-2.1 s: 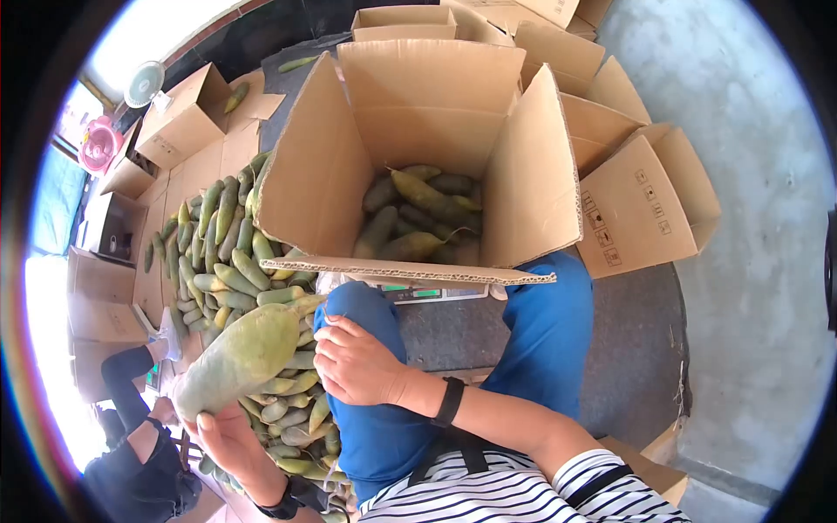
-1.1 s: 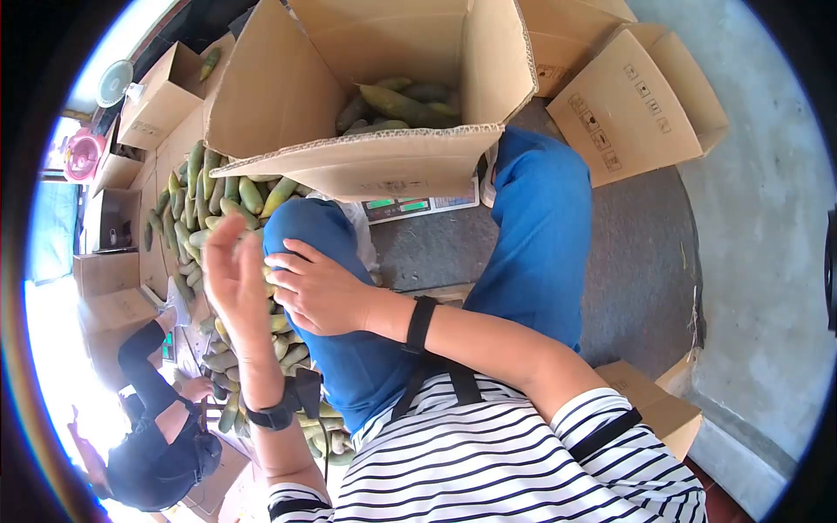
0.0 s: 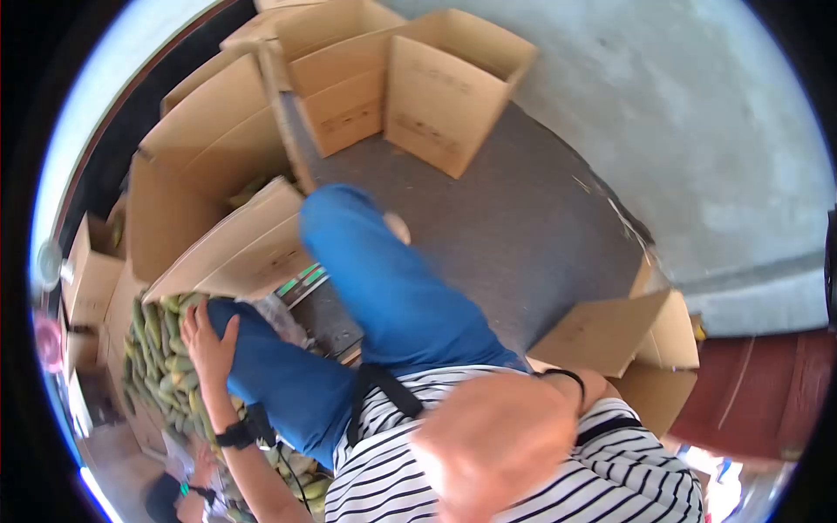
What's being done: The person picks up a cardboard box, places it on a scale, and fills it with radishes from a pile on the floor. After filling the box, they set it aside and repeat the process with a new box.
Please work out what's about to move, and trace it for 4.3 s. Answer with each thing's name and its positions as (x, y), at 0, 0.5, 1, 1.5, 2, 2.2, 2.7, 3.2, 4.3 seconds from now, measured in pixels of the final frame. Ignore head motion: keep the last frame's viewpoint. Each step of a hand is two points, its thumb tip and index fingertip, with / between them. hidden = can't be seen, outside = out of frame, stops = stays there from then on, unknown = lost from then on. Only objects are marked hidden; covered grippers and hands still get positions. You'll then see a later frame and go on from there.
plump pale green radish: (243, 223) (243, 223) (243, 223) (243, 223) (243, 223) (243, 223) (288, 203) (529, 255) hidden
open cardboard box of radishes: (222, 190) (222, 190) (222, 190) (222, 190) (221, 185) (226, 179) (302, 162) (580, 256) (601, 290)
open brown cardboard box: (628, 353) (628, 353) (630, 354) (617, 391) (558, 358) stops
left hand: (229, 321)/(198, 299) (227, 317)/(200, 294) (226, 319)/(198, 296) (226, 337)/(193, 312) (144, 258)/(141, 282) (146, 251)/(142, 262) (175, 197)/(174, 209) (519, 235)/(508, 236) (312, 299)/(284, 267)
right hand: outside (491, 254)/(475, 269) (552, 359)/(553, 361) (551, 393)/(554, 398) (314, 99)/(343, 113) (270, 112)/(300, 107) (414, 98)/(425, 111) (646, 293)/(646, 296) (460, 139)/(469, 134)

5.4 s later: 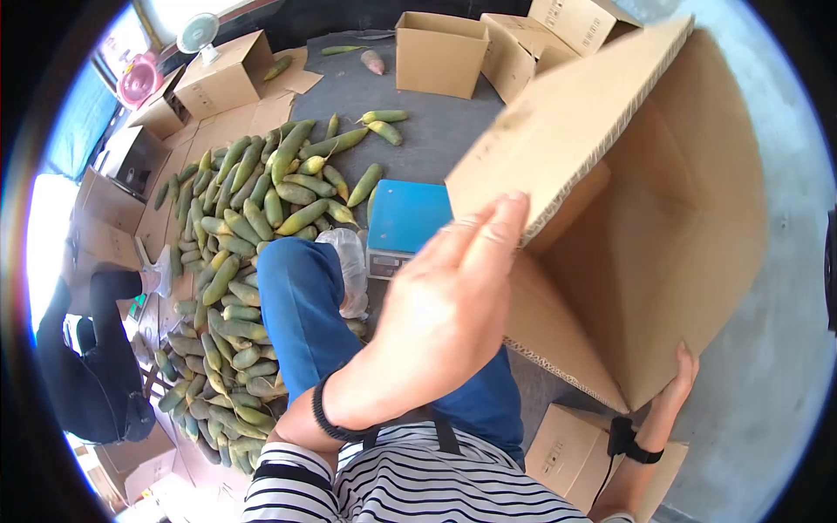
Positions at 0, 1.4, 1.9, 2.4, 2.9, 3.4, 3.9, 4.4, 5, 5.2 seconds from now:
tall cardboard box with printed symbols: (608, 222) (444, 156) (438, 161) (438, 161) (438, 161) (438, 161) (438, 161) (438, 161) (453, 146) (454, 146)
dark green radish: hidden (253, 328) (253, 328) (253, 328) (249, 330) (250, 333) (226, 318) (228, 319) (365, 148) hidden
left hand: (494, 261)/(512, 205) (265, 289)/(231, 261) (221, 385)/(187, 384) (253, 364)/(227, 363) (259, 329)/(263, 338) (246, 343)/(254, 337) (219, 356)/(228, 330) (224, 360)/(226, 340) (345, 187)/(325, 149) (390, 181)/(381, 163)
right hand: (684, 343)/(683, 334) (554, 148)/(552, 140) (427, 218)/(410, 176) (289, 303)/(276, 282) (285, 297)/(280, 280) (285, 295)/(279, 280) (245, 327)/(215, 305) (300, 315)/(263, 286) (472, 222)/(483, 209) (471, 227)/(479, 211)

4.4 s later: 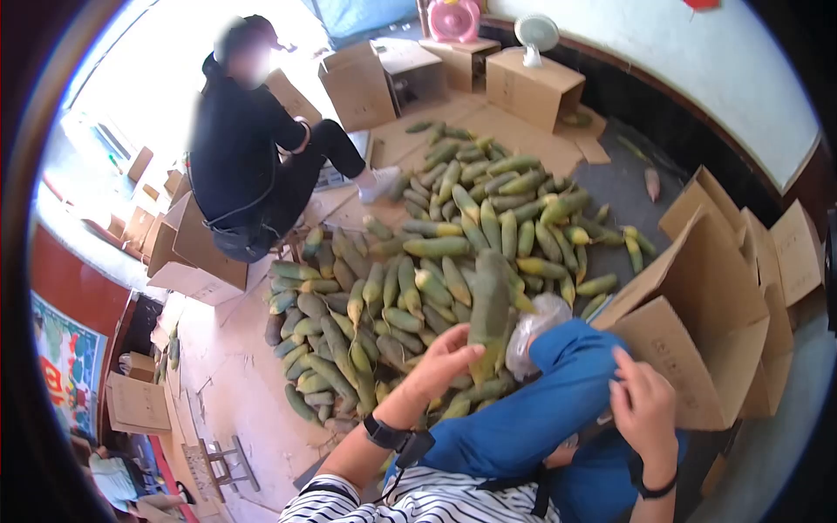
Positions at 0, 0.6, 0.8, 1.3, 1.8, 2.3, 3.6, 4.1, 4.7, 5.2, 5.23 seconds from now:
dark green radish: (489, 311) (713, 325) hidden hidden hidden hidden hidden hidden hidden hidden hidden
long dusty green radish: (340, 350) (340, 350) (340, 350) (340, 350) (340, 350) (337, 345) (440, 281) (676, 342) (706, 354) hidden hidden
left hand: (481, 348)/(484, 330) (700, 343)/(708, 312) (693, 345)/(696, 329) (695, 378)/(717, 323) (662, 403)/(676, 323) (366, 362)/(349, 357) (430, 330)/(430, 323) (646, 371)/(649, 339) (689, 358)/(688, 349) (643, 336)/(655, 309) (613, 332)/(621, 302)
right hand: (616, 391)/(620, 355) (700, 403)/(710, 399) (697, 404)/(707, 399) (693, 407)/(703, 401) (699, 393)/(707, 392) (699, 389)/(711, 384) (697, 389)/(709, 385) (696, 391)/(708, 388) stops

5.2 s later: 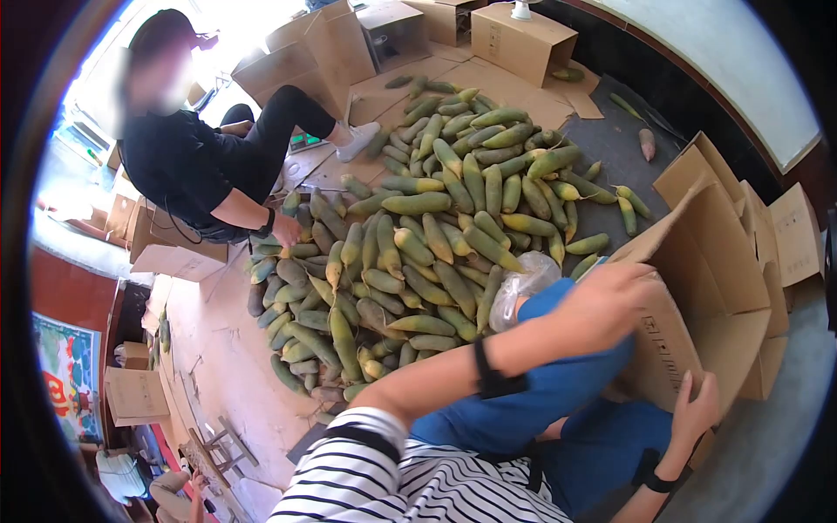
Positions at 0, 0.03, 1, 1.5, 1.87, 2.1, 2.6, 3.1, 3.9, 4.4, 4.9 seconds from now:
tall cardboard box with printed symbols: (687, 298) (687, 297) (666, 300) (660, 298) (657, 298) (657, 293) (672, 305) (706, 313) (664, 303) (659, 296) (673, 297)
long yellow-green radish: (344, 343) (344, 343) (344, 343) (339, 330) (339, 317) (347, 315) (393, 323) (699, 282) hidden hidden hidden
left hand: (638, 314)/(654, 284) (605, 307)/(615, 273) (401, 369)/(402, 368) (355, 354)/(343, 351) (350, 329)/(330, 320) (360, 341)/(340, 331) (359, 322)/(348, 308) (694, 271)/(684, 258) (393, 377)/(385, 373) (407, 330)/(405, 315) (431, 353)/(420, 357)

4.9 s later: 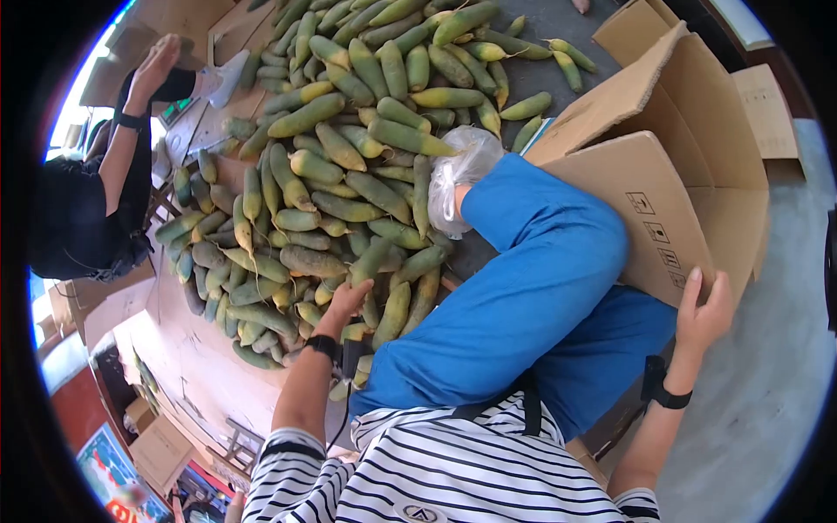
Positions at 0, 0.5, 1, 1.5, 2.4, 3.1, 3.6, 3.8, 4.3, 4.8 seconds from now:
tall cardboard box with printed symbols: (667, 177) (704, 201) (663, 177) (646, 174) (643, 165) (673, 172) (680, 169) (673, 164) (657, 169) (649, 160)
tapered green radish: (370, 261) (691, 99) hidden hidden hidden hidden hidden hidden hidden hidden
muddy grey-green radish: (314, 261) (314, 261) (314, 261) (314, 261) (315, 267) (372, 212) (698, 198) hidden hidden hidden
left hand: (374, 286)/(365, 292) (682, 190)/(652, 111) (401, 283)/(391, 268) (344, 309)/(335, 305) (317, 270)/(293, 264) (355, 266)/(333, 223) (568, 239)/(545, 163) (359, 255)/(333, 226) (401, 333)/(392, 332) (375, 237)/(363, 216)

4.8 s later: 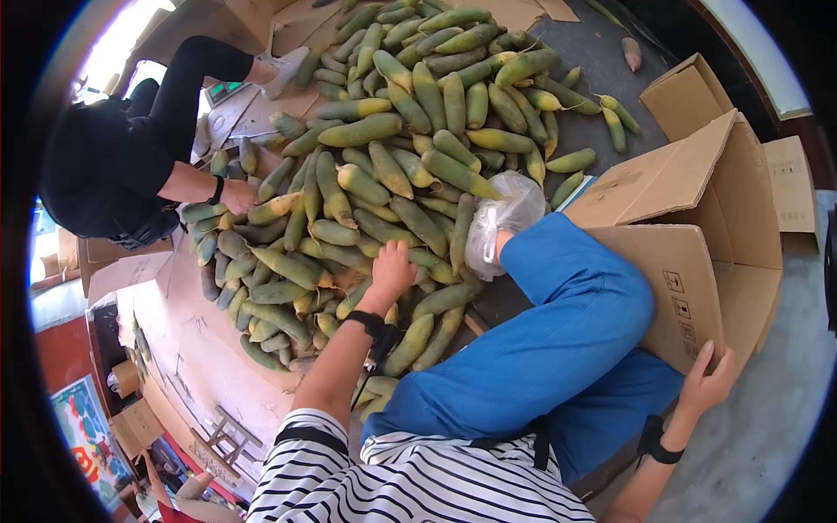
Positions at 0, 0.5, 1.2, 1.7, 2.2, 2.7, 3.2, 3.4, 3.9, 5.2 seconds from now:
tall cardboard box with printed symbols: (683, 242) (675, 230) (708, 246) (737, 276) (714, 277) (681, 256) (671, 247) (674, 245) (698, 247) (681, 251)
green radish with yellow tip: (460, 174) (464, 175) (431, 290) (695, 189) hidden hidden hidden hidden hidden hidden
green radish with pale yellow end: hidden hidden hidden hidden hidden hidden (387, 307) (394, 307) (458, 219) hidden
left hand: (414, 267)/(405, 245) (437, 180)/(438, 146) (422, 305)/(409, 314) (634, 291)/(619, 245) (443, 314)/(427, 302) (387, 323)/(374, 313) (400, 315)/(383, 307) (404, 319)/(389, 303) (417, 228)/(408, 204) (408, 315)/(399, 314)

